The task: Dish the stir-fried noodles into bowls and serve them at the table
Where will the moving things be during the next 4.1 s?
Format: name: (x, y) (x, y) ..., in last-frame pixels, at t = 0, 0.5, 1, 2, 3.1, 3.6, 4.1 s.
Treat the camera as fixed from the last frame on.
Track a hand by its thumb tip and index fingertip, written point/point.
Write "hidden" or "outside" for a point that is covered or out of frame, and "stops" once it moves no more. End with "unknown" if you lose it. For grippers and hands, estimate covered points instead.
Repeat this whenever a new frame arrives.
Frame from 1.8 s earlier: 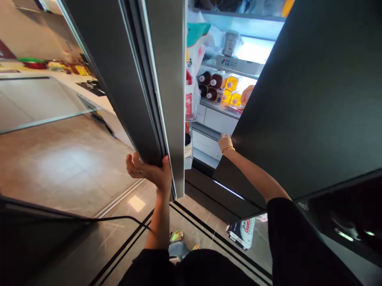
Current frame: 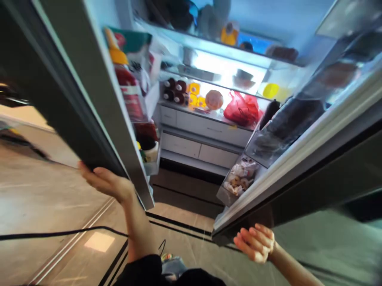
dark left-hinged fridge door: (78, 103) (149, 42) (175, 36) hidden hidden hidden hidden
dark right-hinged fridge door: (310, 167) (299, 68) (264, 89) hidden hidden hidden hidden
left hand: (102, 174)/(87, 160) (167, 162)/(164, 151) (195, 147)/(195, 133) (2, 132)/(9, 130) outside outside outside
right hand: (237, 235)/(234, 247) (208, 175)/(214, 163) (199, 135)/(206, 121) (22, 144)/(25, 147) outside outside outside

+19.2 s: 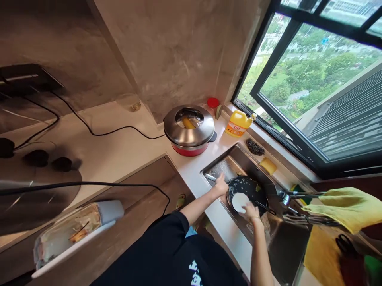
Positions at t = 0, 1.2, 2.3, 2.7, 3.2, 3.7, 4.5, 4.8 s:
domed steel pot lid with black handle: (189, 126) (186, 123) (190, 109) (225, 115) (255, 146) (244, 127) (247, 140) (249, 146)
left hand: (243, 188)/(243, 186) (174, 144)/(176, 145) (154, 144)/(158, 145) (161, 157)/(163, 160) (170, 161)/(171, 164) (158, 162)/(160, 165) (176, 159)/(178, 161) (182, 154)/(185, 154)
right hand: (238, 198)/(236, 205) (192, 115)/(194, 111) (194, 93)/(200, 92) (234, 98)/(240, 98) (266, 136)/(270, 132) (260, 118)/(263, 114) unknown

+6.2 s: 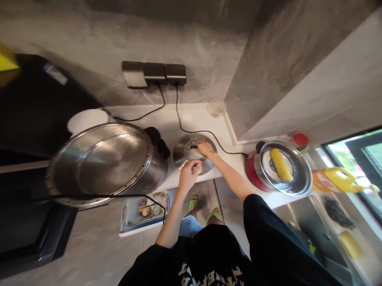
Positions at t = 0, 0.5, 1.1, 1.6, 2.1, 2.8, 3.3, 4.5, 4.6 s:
left hand: (198, 165)/(201, 164) (229, 159)/(229, 158) (219, 154)/(220, 152) (186, 146)/(189, 143) (190, 143)/(192, 141) (239, 155)/(240, 153) (274, 176)/(271, 172) (277, 171)/(281, 168) (273, 173)/(278, 169)
right hand: (196, 148)/(195, 147) (214, 164)/(209, 164) (214, 138)/(210, 127) (187, 91)/(184, 89) (186, 94)/(184, 90) (230, 191)/(226, 181) (321, 224)/(308, 214) (318, 217)/(323, 228) (311, 216)/(319, 229)

